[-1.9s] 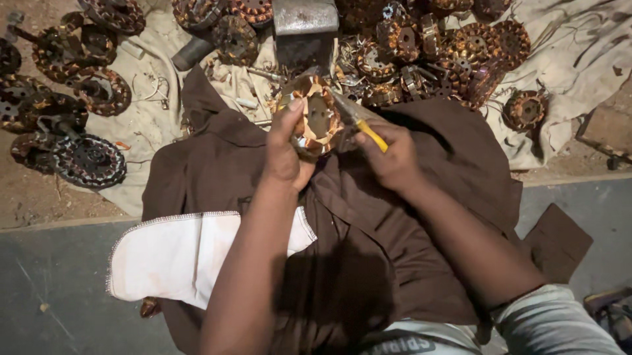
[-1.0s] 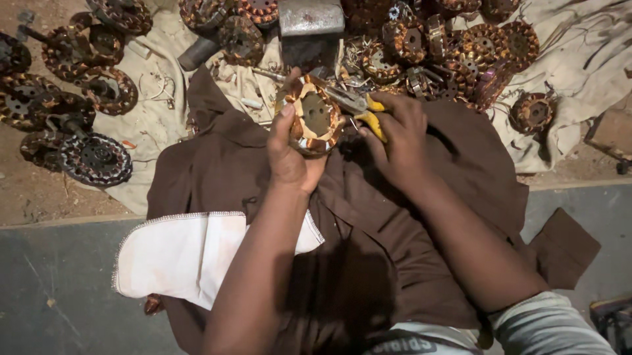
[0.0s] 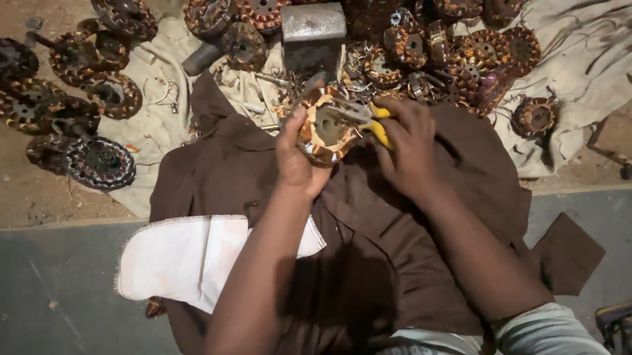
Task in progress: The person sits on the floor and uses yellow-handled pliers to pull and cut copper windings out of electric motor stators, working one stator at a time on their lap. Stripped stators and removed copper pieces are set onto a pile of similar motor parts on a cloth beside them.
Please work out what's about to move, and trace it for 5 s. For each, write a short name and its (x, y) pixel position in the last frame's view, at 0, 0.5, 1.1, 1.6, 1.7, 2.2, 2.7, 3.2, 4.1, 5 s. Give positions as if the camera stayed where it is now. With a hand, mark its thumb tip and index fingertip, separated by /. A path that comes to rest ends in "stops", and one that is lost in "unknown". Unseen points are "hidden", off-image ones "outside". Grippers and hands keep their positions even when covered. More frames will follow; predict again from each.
copper-wound motor stator: (326, 126) (325, 131) (324, 108) (319, 125) (318, 128) (329, 129) (318, 123) (327, 122) (320, 129) (307, 124)
yellow-handled pliers: (365, 119) (360, 119) (367, 117) (353, 121) (357, 125) (384, 136) (371, 114) (369, 109) (399, 137) (356, 116)
left hand: (300, 110)/(323, 86) (308, 108)/(328, 97) (339, 131)/(308, 70) (301, 113)/(296, 79) (301, 114)/(297, 78) (303, 128)/(316, 73) (294, 122)/(295, 75) (320, 132)/(303, 77) (283, 125)/(303, 81) (298, 128)/(276, 79)
right hand: (375, 142)/(380, 125) (363, 144)/(373, 127) (364, 140)/(370, 120) (359, 143)/(363, 125) (358, 144)/(362, 132) (383, 149)/(370, 156) (373, 140)/(377, 123) (380, 136)/(382, 113) (395, 148)/(381, 144) (363, 145)/(367, 122)

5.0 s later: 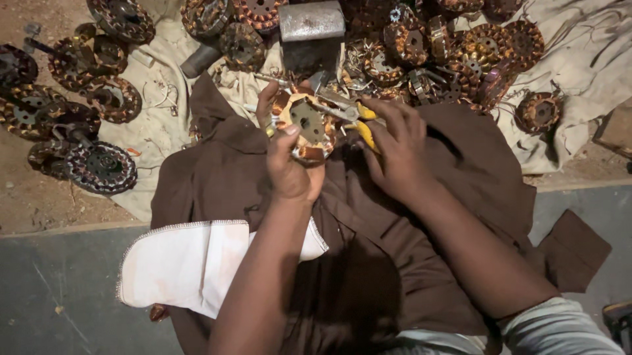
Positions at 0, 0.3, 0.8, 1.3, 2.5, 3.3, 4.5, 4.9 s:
copper-wound motor stator: (304, 126) (307, 123) (315, 129) (316, 123) (315, 130) (312, 125) (318, 124) (322, 126)
yellow-handled pliers: (354, 116) (356, 120) (375, 121) (360, 110) (353, 119) (401, 115) (388, 123) (365, 118)
left hand: (295, 130)/(272, 81) (317, 132)/(283, 82) (290, 129)/(296, 81) (321, 131)/(287, 73) (294, 116)/(289, 81) (291, 114)/(285, 75) (327, 141)/(296, 85) (283, 124)/(305, 86)
right hand: (362, 146)/(365, 123) (364, 147)/(367, 127) (373, 141)/(366, 142) (376, 144)/(369, 116) (360, 146)/(361, 124) (393, 137)/(385, 123) (385, 145)/(390, 128) (377, 144)/(380, 121)

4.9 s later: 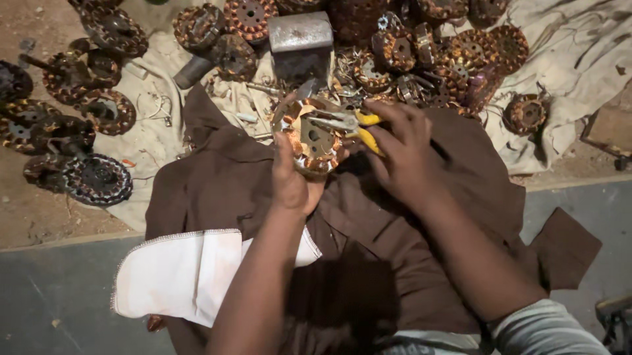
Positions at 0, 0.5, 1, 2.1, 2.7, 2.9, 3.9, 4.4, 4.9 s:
copper-wound motor stator: (311, 134) (317, 138) (317, 142) (313, 144) (315, 162) (321, 166) (296, 133) (294, 129) (303, 135)
yellow-handled pliers: (354, 124) (357, 136) (353, 124) (358, 135) (366, 191) (360, 201) (358, 123) (355, 122) (360, 132)
left hand: (273, 133)/(294, 95) (278, 127)/(305, 95) (268, 124)/(312, 106) (286, 120)/(315, 102) (264, 155)/(331, 116) (267, 159)/(329, 124) (263, 132)/(278, 89) (274, 130)/(271, 88) (274, 134)/(284, 89)
right hand: (367, 150)/(368, 128) (356, 153)/(365, 138) (366, 143)/(368, 124) (360, 151)/(361, 146) (386, 191)/(378, 226) (380, 205)/(379, 243) (365, 145)/(370, 127) (363, 144)/(366, 127) (362, 148)/(366, 144)

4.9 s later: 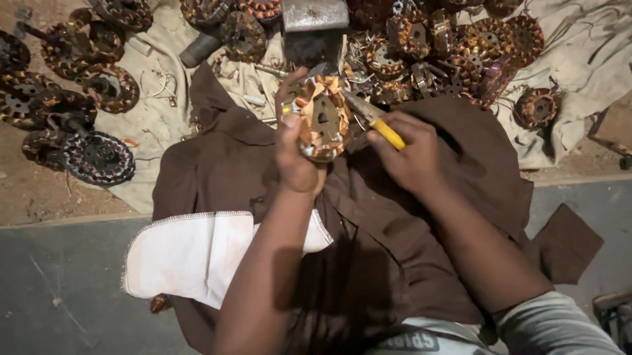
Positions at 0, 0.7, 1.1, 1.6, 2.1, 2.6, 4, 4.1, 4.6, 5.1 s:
copper-wound motor stator: (318, 118) (314, 116) (318, 118) (302, 122) (323, 116) (319, 123) (302, 105) (307, 107) (320, 127) (322, 128)
yellow-handled pliers: (373, 119) (360, 108) (357, 121) (485, 155) (370, 102) (365, 108) (425, 116) (383, 108) (356, 119) (361, 116)
left hand: (289, 116)/(300, 70) (286, 111)/(292, 73) (309, 116)/(296, 75) (255, 114)/(296, 73) (293, 110)/(315, 87) (269, 103)/(303, 68) (261, 108)/(292, 70) (279, 111)/(304, 77) (284, 108)/(319, 84) (280, 103)/(325, 88)
right hand: (375, 136)/(379, 132) (364, 134)/(370, 114) (355, 145)/(367, 136) (433, 158)/(402, 162) (378, 133)/(383, 109) (381, 137)/(380, 113) (416, 146)/(412, 125) (392, 141)/(389, 118) (385, 143)/(376, 122) (386, 139)/(378, 115)

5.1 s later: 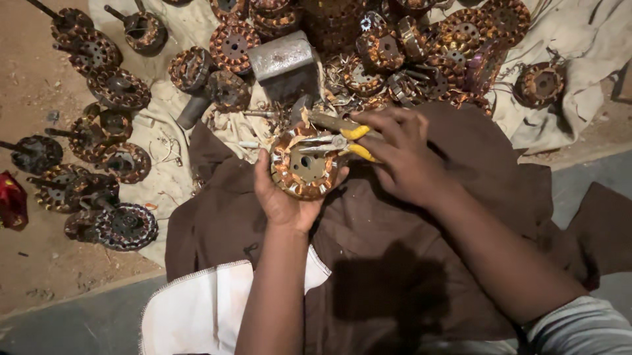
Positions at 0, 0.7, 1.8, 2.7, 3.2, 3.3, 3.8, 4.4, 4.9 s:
copper-wound motor stator: (305, 164) (310, 165) (312, 164) (333, 151) (330, 152) (316, 149) (304, 151) (301, 149) (306, 150)
yellow-handled pliers: (342, 143) (344, 137) (348, 149) (372, 128) (392, 107) (389, 112) (350, 132) (349, 148) (397, 155)
left hand: (259, 151)/(301, 125) (270, 148)/(310, 128) (280, 147)/(306, 127) (305, 146)/(304, 122) (310, 151)/(312, 139) (294, 151)/(299, 136) (275, 151)/(281, 140) (273, 146)/(272, 131) (260, 150)/(298, 121)
right hand: (372, 159)/(357, 139) (361, 163)/(357, 139) (351, 169)/(357, 154) (351, 180)/(360, 144) (381, 134)/(379, 126) (379, 137)/(381, 126) (373, 155)/(365, 132) (359, 165)/(357, 172) (411, 167)/(382, 178)

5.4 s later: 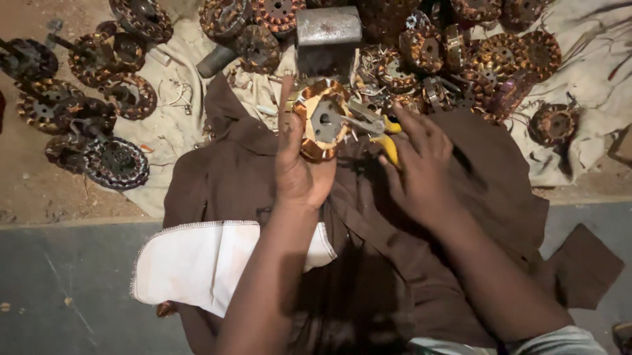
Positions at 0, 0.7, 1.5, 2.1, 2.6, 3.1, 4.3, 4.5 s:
copper-wound motor stator: (320, 118) (327, 120) (337, 132) (345, 126) (324, 117) (337, 126) (330, 125) (329, 126)
yellow-handled pliers: (378, 131) (380, 137) (390, 148) (406, 147) (378, 119) (376, 127) (382, 116) (375, 118)
left hand: (293, 119)/(286, 78) (318, 124)/(292, 81) (338, 124)/(326, 99) (311, 117)/(336, 99) (280, 117)/(315, 95) (313, 115)/(312, 89) (316, 114)/(308, 109) (324, 111)/(312, 92)
right hand: (383, 161)/(388, 134) (373, 154)/(377, 151) (391, 163)/(379, 168) (411, 154)/(386, 155) (386, 148)/(387, 124) (375, 148)/(384, 133) (389, 150)/(391, 124) (387, 148)/(390, 124)

